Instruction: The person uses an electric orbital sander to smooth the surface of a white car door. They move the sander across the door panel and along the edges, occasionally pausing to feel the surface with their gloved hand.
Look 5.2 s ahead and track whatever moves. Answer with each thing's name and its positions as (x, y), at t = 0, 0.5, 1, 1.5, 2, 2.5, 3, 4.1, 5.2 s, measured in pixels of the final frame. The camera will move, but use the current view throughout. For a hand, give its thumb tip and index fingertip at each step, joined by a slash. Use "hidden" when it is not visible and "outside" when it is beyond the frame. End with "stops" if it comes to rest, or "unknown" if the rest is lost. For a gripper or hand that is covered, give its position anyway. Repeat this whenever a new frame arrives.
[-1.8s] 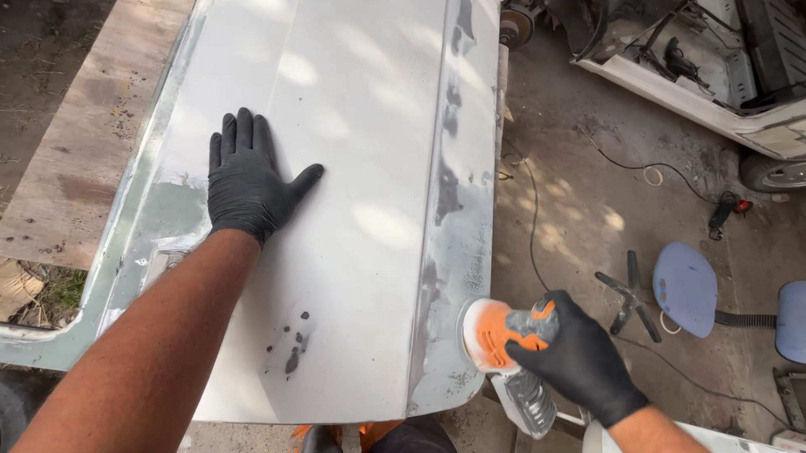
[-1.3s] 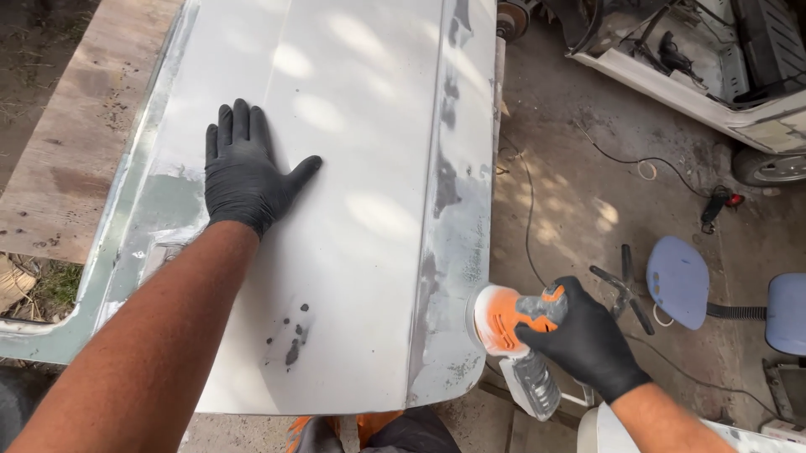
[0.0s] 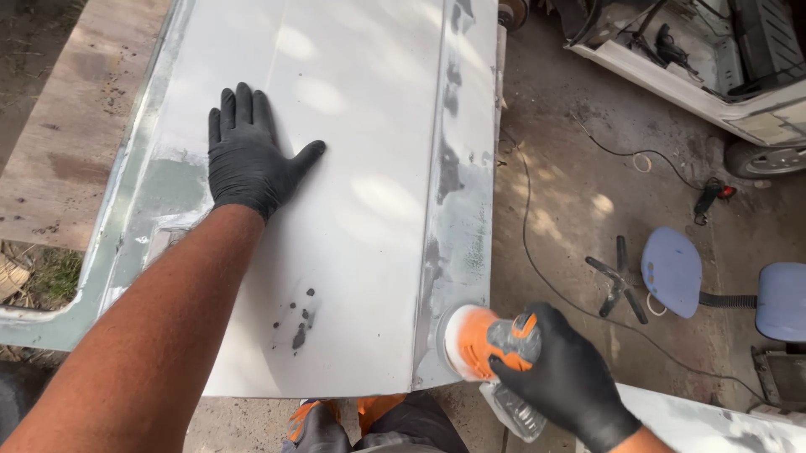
orange and gray electric orbital sander: (494, 351) (519, 326) (512, 342) (508, 345) (517, 313) (529, 272) (522, 263) (510, 303) (507, 281)
right hand: (498, 365)/(525, 324) (520, 331)/(546, 297) (514, 353)/(539, 308) (511, 356)/(537, 321) (522, 321)/(546, 288) (522, 276)/(556, 246) (519, 264)/(550, 231) (512, 301)/(534, 266) (508, 287)/(530, 255)

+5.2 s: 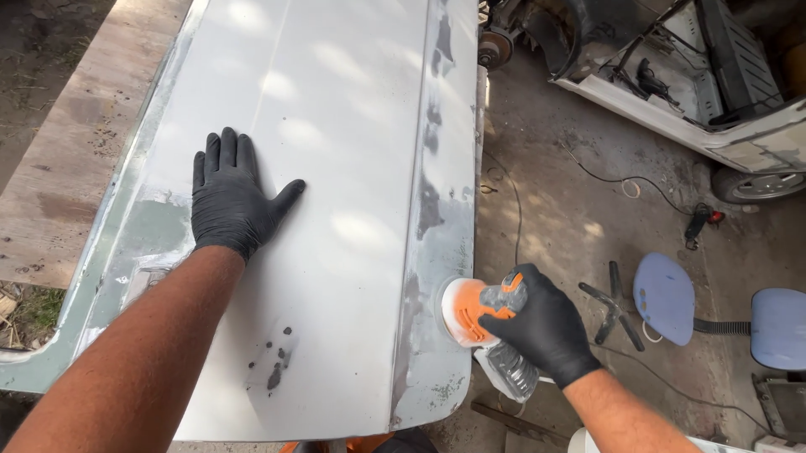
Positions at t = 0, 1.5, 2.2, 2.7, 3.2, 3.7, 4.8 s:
orange and gray electric orbital sander: (486, 318) (499, 280) (505, 258) (483, 284) (478, 289) (460, 307) (454, 349)
right hand: (487, 325)/(509, 292) (489, 280)/(520, 250) (498, 252)/(530, 226) (477, 287)/(505, 255) (475, 301)/(495, 257) (465, 324)/(477, 271) (462, 362)/(480, 320)

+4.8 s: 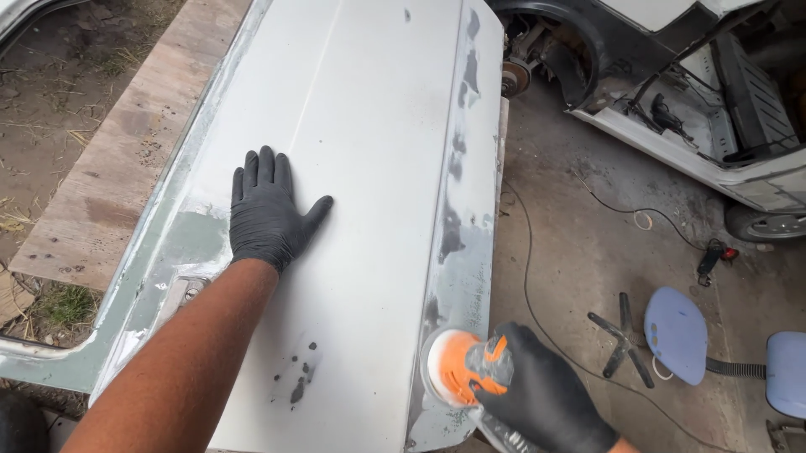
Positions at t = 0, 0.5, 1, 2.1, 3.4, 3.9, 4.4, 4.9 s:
orange and gray electric orbital sander: (472, 372) (482, 346) (487, 295) (474, 343) (466, 414) (472, 424) (464, 423) (474, 397)
right hand: (480, 386)/(499, 346) (482, 353)/(502, 321) (485, 308)/(505, 264) (478, 353)/(500, 319) (481, 436)/(498, 382) (505, 423)/(515, 412) (480, 444)/(497, 392) (478, 418)/(501, 378)

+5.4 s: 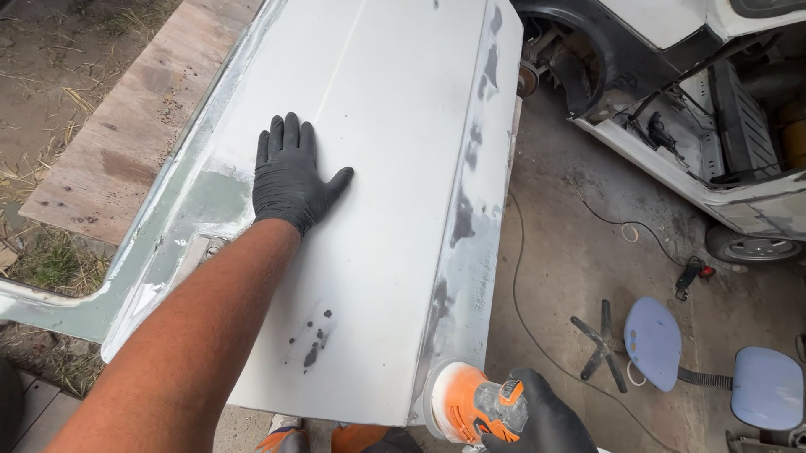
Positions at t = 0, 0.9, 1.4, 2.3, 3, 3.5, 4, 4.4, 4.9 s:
orange and gray electric orbital sander: (479, 409) (469, 397) (484, 347) (478, 372) (465, 418) (492, 353) (477, 362) (484, 357) (480, 363)
right hand: (489, 440)/(507, 388) (483, 419)/(500, 376) (483, 353)/(510, 320) (479, 370)/(506, 340) (478, 396)/(507, 362) (491, 365)/(515, 331) (481, 371)/(505, 335) (485, 364)/(510, 332) (478, 371)/(506, 336)

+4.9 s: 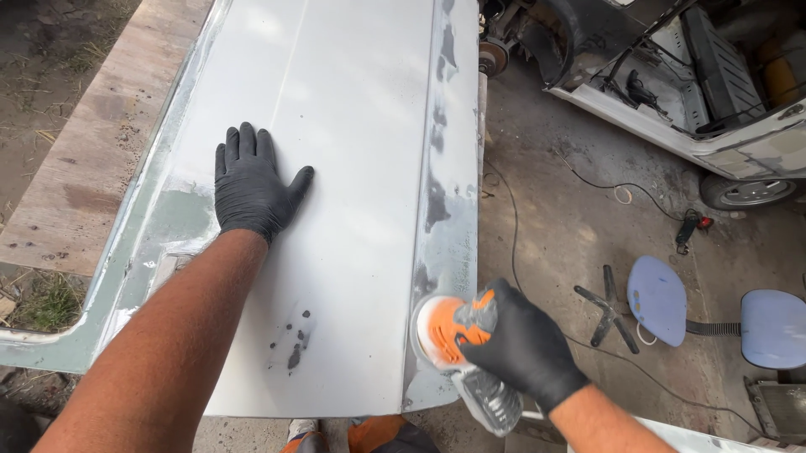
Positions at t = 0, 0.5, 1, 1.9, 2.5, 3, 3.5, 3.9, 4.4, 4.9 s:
orange and gray electric orbital sander: (461, 340) (454, 389) (470, 310) (477, 313) (503, 392) (511, 355) (476, 355) (463, 357) (450, 395) (460, 364)
left hand: (308, 170)/(260, 132) (308, 170)/(261, 131) (307, 169)/(262, 132) (308, 170)/(264, 138) (429, 386)/(438, 321) (428, 419)/(439, 358) (417, 377)/(406, 371) (301, 234)/(265, 193) (298, 229)/(261, 187) (298, 230)/(259, 186)
right hand: (460, 348)/(483, 310) (464, 410)/(487, 361) (471, 324)/(493, 278) (478, 317)/(498, 280) (508, 401)/(526, 372) (513, 357)/(526, 327) (479, 365)/(494, 340) (460, 363)/(477, 335) (455, 398)/(474, 373) (460, 360)/(481, 342)

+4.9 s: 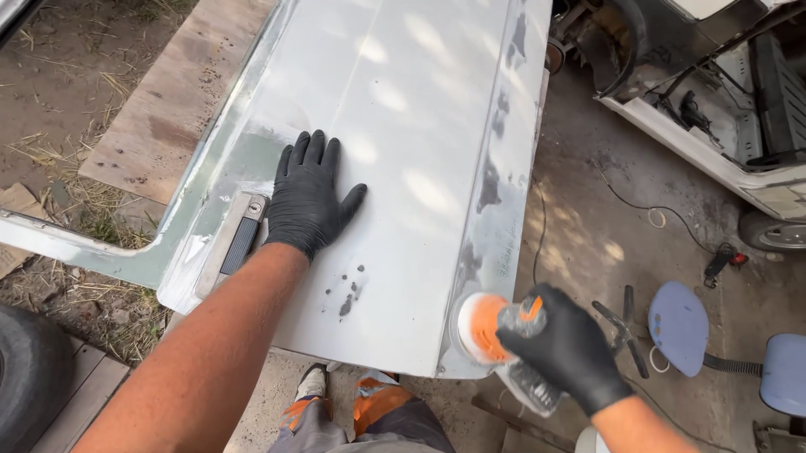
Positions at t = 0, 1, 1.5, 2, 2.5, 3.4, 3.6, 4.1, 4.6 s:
orange and gray electric orbital sander: (504, 335) (498, 367) (505, 342) (504, 346) (496, 355) (495, 350) (506, 297) (498, 333) (518, 355)
left hand: (363, 186)/(333, 138) (362, 185)/(332, 137) (361, 185)/(332, 139) (360, 185)/(331, 138) (360, 187)/(330, 139) (360, 188)/(331, 142) (361, 187)/(332, 142) (362, 185)/(332, 139) (390, 217)/(371, 159)
right hand: (505, 331)/(528, 318) (504, 365)/(528, 351) (506, 339)/(530, 330) (506, 353)/(530, 339) (500, 352)/(527, 341) (487, 343)/(523, 326) (497, 278)/(532, 269) (499, 324)/(527, 310) (522, 362)/(546, 331)

